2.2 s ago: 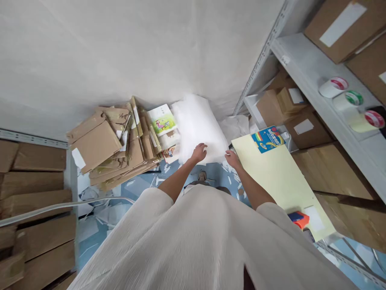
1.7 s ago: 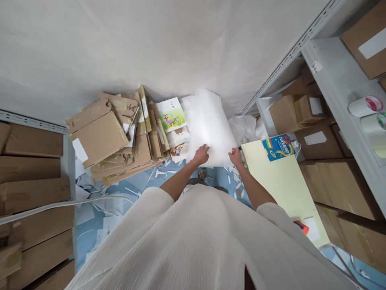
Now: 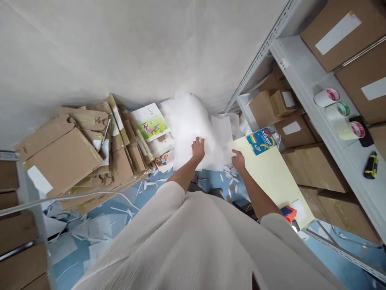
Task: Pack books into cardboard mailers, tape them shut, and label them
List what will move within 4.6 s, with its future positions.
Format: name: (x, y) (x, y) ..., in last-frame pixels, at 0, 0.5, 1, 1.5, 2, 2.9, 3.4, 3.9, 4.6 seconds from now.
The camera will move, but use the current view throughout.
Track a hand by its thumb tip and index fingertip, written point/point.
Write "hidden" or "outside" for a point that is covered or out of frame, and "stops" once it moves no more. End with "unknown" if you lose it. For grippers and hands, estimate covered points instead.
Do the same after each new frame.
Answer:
white foam wrapping sheet: (206, 137) (199, 136) (196, 136) (193, 133) (190, 131) (191, 134) (216, 134) (240, 152) (253, 161)
left hand: (203, 148)/(203, 140) (189, 145)/(187, 132) (183, 154)/(177, 144) (181, 148)/(177, 138) (179, 156)/(179, 142) (191, 139)/(185, 129) (194, 139)/(194, 131) (226, 146)/(228, 139) (245, 166)/(247, 160)
right hand: (232, 157)/(231, 151) (227, 154)/(224, 147) (219, 147)/(215, 140) (204, 145)/(204, 135) (200, 144)/(197, 133) (205, 143)/(202, 133) (230, 143)/(230, 126) (260, 164)/(267, 150) (277, 186)/(281, 177)

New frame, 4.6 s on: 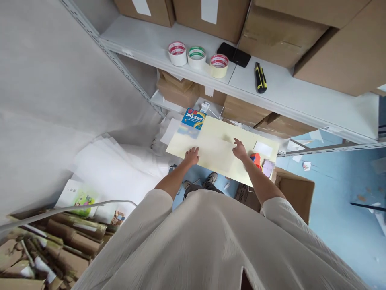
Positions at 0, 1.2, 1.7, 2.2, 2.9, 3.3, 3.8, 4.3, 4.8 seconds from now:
white foam wrapping sheet: (202, 145) (193, 142) (190, 144) (190, 145) (198, 137) stops
blue picture book: (192, 122) (192, 122) (193, 122) (193, 121) (216, 125) (212, 142) stops
left hand: (198, 156)/(198, 148) (189, 147)/(188, 133) (189, 148)/(189, 135) (190, 148)/(189, 134) (194, 137)/(191, 127) (201, 149)/(203, 140) (203, 153)/(208, 142) (214, 157)/(220, 150) (213, 157)/(219, 149)
right hand: (233, 150)/(233, 138) (200, 127)/(204, 128) (198, 123)/(201, 125) (201, 125)/(201, 125) (223, 126)/(224, 128) (219, 145)/(219, 145) (226, 155)/(229, 150) (224, 161)/(227, 151) (229, 158)/(233, 156)

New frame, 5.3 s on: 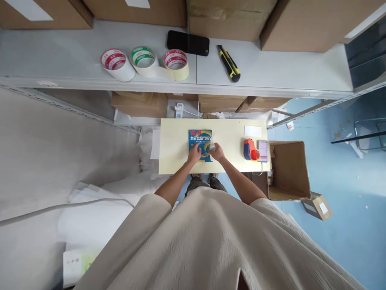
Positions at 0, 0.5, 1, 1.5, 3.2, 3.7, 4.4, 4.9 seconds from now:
white foam wrapping sheet: (189, 147) (196, 146) (203, 147) (210, 146) (207, 141) (206, 142) (188, 138) (174, 135)
blue picture book: (200, 145) (201, 145) (201, 145) (209, 145) (209, 141) (209, 141) (190, 138) (176, 135)
left hand: (200, 149)/(201, 143) (197, 150)/(203, 144) (197, 155)/(201, 150) (210, 152)/(210, 145) (198, 148)/(195, 143) (195, 146)/(195, 144) (192, 152)/(188, 144) (178, 151)/(175, 142)
right hand: (209, 151)/(211, 146) (199, 157)/(198, 150) (210, 150)/(210, 149) (216, 146)/(219, 147) unknown

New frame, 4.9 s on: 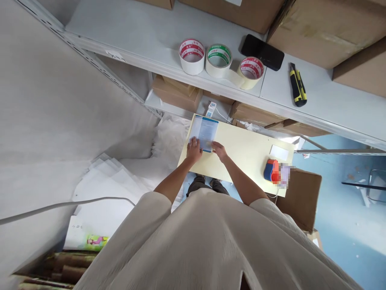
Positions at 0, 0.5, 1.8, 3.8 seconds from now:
white foam wrapping sheet: (203, 134) (201, 134) (207, 141) (207, 141)
left hand: (201, 149)/(199, 140) (204, 150)/(203, 142) (210, 188)/(203, 178) outside
right hand: (210, 145)/(211, 143) (218, 148)/(218, 147) (221, 186)/(221, 182) (133, 289)/(132, 283)

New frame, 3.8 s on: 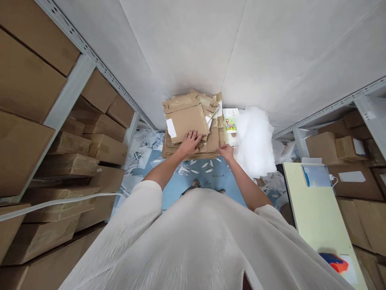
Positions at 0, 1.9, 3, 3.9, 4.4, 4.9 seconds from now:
cardboard mailer box with white labels: (202, 141) (217, 132) (232, 127) (230, 130) (244, 127) (263, 125)
left hand: (197, 149)/(201, 134) (199, 146)/(203, 137) (207, 142)/(213, 133) (202, 139)/(209, 129) (194, 137)/(201, 128) (200, 143)/(208, 133)
right hand: (215, 148)/(219, 147) (242, 127)/(240, 131) (246, 134)/(249, 135) (244, 140)/(248, 140) (270, 135)/(276, 137) (288, 143)/(291, 146)

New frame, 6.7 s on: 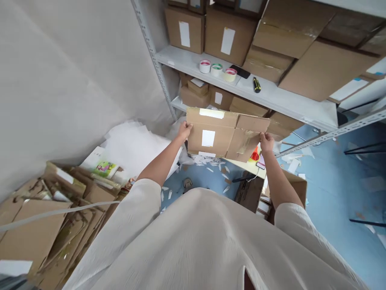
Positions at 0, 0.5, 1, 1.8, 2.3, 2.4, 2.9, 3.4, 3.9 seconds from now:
cardboard mailer box with white labels: (226, 135) (235, 115) (233, 119) (236, 119) (234, 117) (235, 117) (233, 119) stops
left hand: (191, 124)/(190, 125) (210, 100)/(209, 100) (217, 108)/(217, 103) (218, 111)/(222, 108) (221, 112)/(221, 105) (221, 111)/(222, 106) (226, 106)/(222, 100) (232, 120)/(236, 115) (234, 119)/(236, 114)
right hand: (259, 129)/(262, 137) (273, 119)/(272, 125) unknown

